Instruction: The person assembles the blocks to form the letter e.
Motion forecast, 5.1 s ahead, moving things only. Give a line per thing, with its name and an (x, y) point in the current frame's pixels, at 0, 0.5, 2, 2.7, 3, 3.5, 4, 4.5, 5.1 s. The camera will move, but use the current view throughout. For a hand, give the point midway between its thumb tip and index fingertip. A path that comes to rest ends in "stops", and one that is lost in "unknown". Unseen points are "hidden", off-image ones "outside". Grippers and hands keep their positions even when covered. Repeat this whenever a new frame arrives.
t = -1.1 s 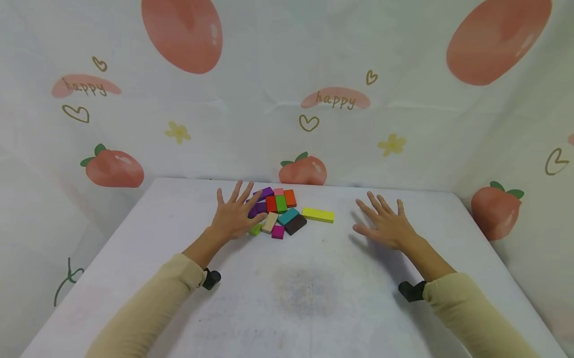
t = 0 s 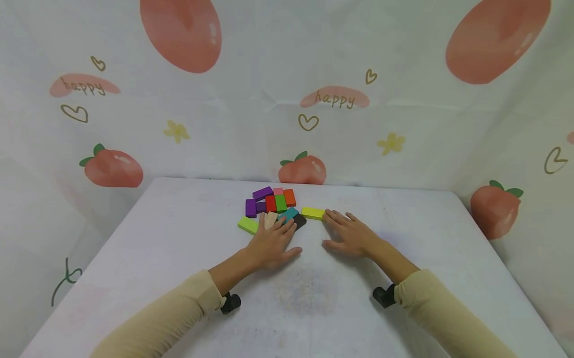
long yellow block: (317, 214) (320, 214) (359, 245) (360, 247) (362, 249) stops
dark brown block: (299, 222) (299, 222) (322, 243) (332, 246) (335, 247) stops
left hand: (297, 239) (296, 241) (312, 254) (323, 255) (326, 255) (329, 259) (329, 261) (328, 261) (298, 241)
right hand: (321, 231) (326, 233) (372, 265) (373, 267) stops

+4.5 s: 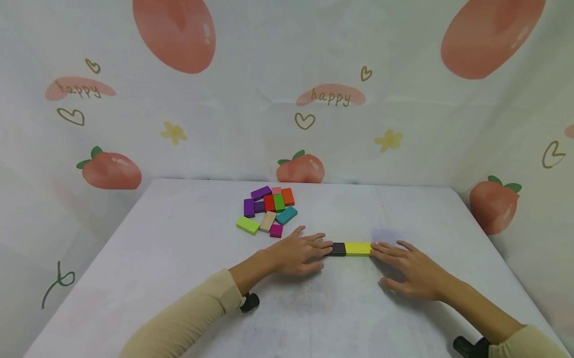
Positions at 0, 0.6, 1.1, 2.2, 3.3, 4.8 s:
small magenta block: (276, 231) (276, 231) (276, 231) (301, 244) (315, 248) (315, 246)
left hand: (327, 260) (296, 240) (268, 241) (293, 258) (308, 265) (308, 261)

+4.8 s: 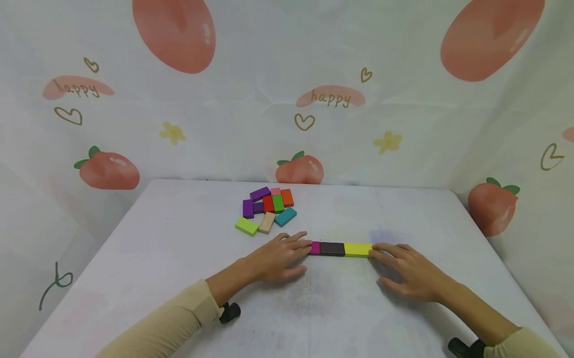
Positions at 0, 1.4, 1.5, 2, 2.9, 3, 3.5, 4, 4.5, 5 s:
teal block: (285, 217) (301, 215) (305, 215) (315, 211) (335, 215) (339, 216) (357, 224) (369, 230) (374, 233) (376, 233)
left hand: (307, 262) (291, 223) (296, 222) (308, 218) (327, 222) (331, 223) (347, 230) (360, 234) (366, 236) (368, 236)

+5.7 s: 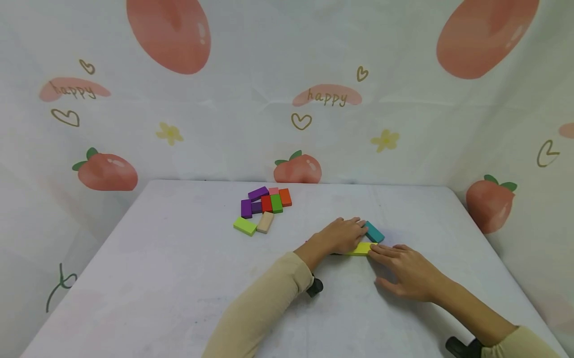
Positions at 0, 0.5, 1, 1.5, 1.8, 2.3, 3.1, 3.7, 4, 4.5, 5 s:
orange block: (285, 197) (285, 197) (285, 197) (285, 197) (285, 197) (285, 197) (285, 197) (285, 197) (288, 197) (293, 198) (304, 202)

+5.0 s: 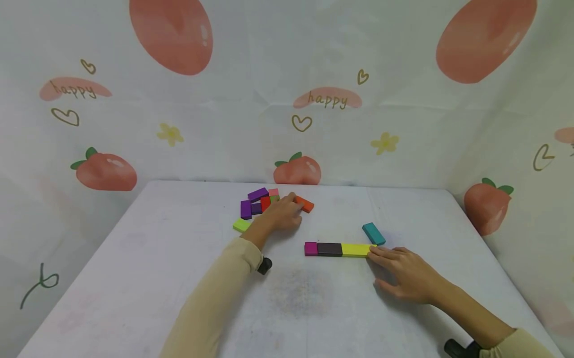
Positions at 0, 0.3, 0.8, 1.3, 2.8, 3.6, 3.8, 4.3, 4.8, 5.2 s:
orange block: (304, 204) (313, 205) (326, 209) (341, 211) (356, 217) stops
left hand: (298, 213) (308, 216) (323, 221) (338, 226) (353, 229) stops

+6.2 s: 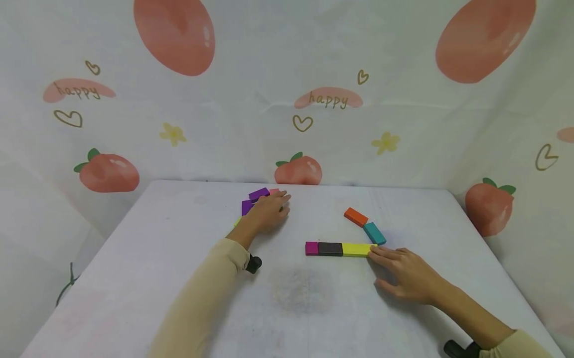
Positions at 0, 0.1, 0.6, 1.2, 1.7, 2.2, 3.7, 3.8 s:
green block: (277, 204) (277, 204) (278, 204) (291, 206) (302, 210) (312, 211) hidden hidden
left hand: (287, 203) (280, 203) (272, 206) (285, 212) (295, 214) (306, 218) unknown

